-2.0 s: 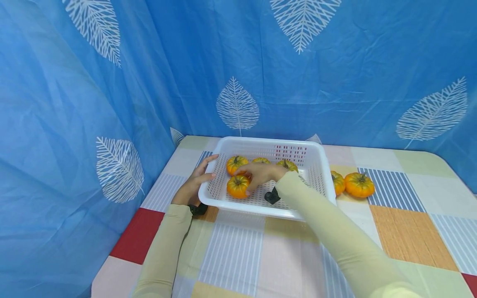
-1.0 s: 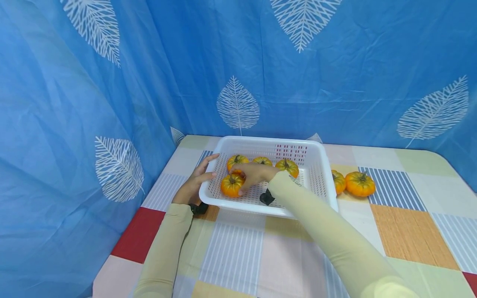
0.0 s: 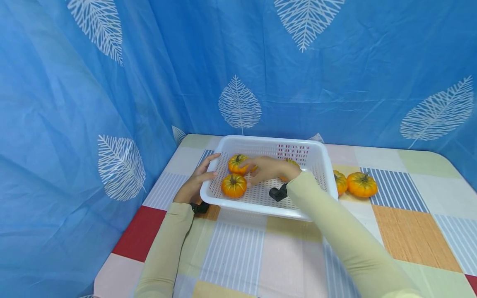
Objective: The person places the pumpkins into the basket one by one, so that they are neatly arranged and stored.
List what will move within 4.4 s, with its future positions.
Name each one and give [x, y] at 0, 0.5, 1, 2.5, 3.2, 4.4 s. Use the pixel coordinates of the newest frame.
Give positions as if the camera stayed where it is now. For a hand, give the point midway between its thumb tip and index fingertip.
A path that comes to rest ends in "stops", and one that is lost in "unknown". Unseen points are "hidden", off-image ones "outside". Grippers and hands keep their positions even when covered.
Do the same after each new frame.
right hand: [245, 177] [250, 170] [257, 163] [292, 161] [310, 161] [344, 166]

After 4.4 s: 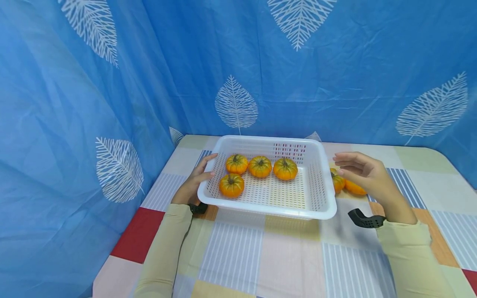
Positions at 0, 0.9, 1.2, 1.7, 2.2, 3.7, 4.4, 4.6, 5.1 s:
small orange pumpkin: [356, 187] [356, 187] [356, 187] [356, 187] [359, 183] [363, 175] [360, 167] [357, 167] [348, 168]
right hand: [340, 165] [371, 157] [371, 162] [370, 166] [366, 173] [370, 170] [365, 164] [362, 164] [354, 164]

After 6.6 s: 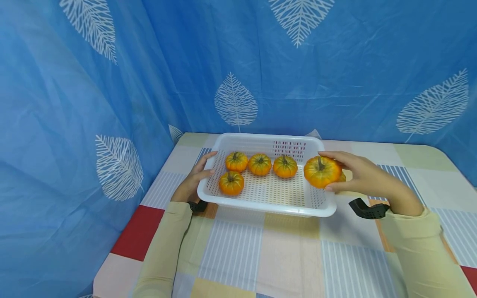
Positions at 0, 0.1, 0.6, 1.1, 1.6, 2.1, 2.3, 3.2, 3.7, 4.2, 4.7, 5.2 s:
small orange pumpkin: [323, 171] [320, 171] [307, 170] [291, 169] [278, 170] [270, 171] [267, 173] [262, 183] [259, 187] stops
right hand: [325, 171] [323, 170] [308, 168] [292, 168] [280, 170] [274, 171] [271, 173] [264, 183] [263, 185] [260, 182] [260, 181] [262, 177]

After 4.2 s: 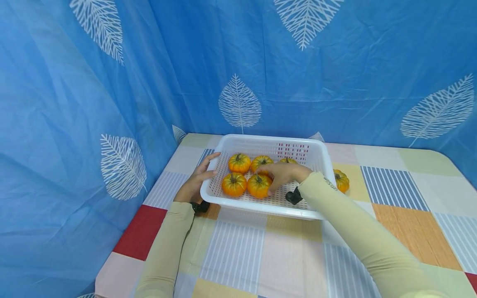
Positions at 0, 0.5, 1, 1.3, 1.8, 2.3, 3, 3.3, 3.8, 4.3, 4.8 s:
right hand: [263, 184] [263, 183] [266, 179] [270, 172] [275, 168] [285, 165] [304, 164] [312, 164] [330, 164] [343, 161] [348, 164]

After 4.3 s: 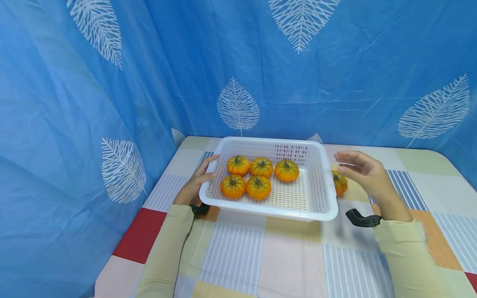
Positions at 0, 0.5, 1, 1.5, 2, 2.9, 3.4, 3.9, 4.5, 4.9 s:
small orange pumpkin: [340, 184] [340, 184] [340, 184] [336, 182] [337, 180] [338, 176] [338, 172] [343, 164] [340, 162] [333, 163]
right hand: [340, 161] [345, 165] [342, 172] [341, 177] [340, 180] [343, 177] [349, 171] [355, 164] [354, 159] [347, 161]

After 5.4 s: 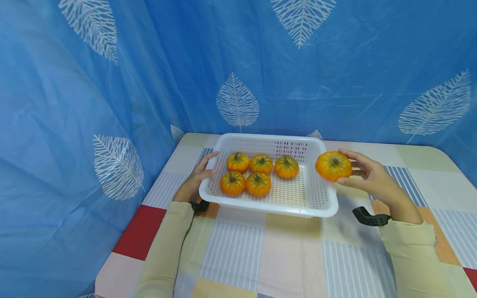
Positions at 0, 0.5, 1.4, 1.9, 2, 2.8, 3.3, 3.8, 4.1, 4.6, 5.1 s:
small orange pumpkin: [333, 166] [326, 170] [304, 169] [293, 170] [292, 171] [285, 182] [284, 187] stops
right hand: [342, 165] [334, 170] [308, 166] [298, 168] [296, 169] [289, 179] [288, 184] [289, 185] [290, 184] [291, 183] [291, 180]

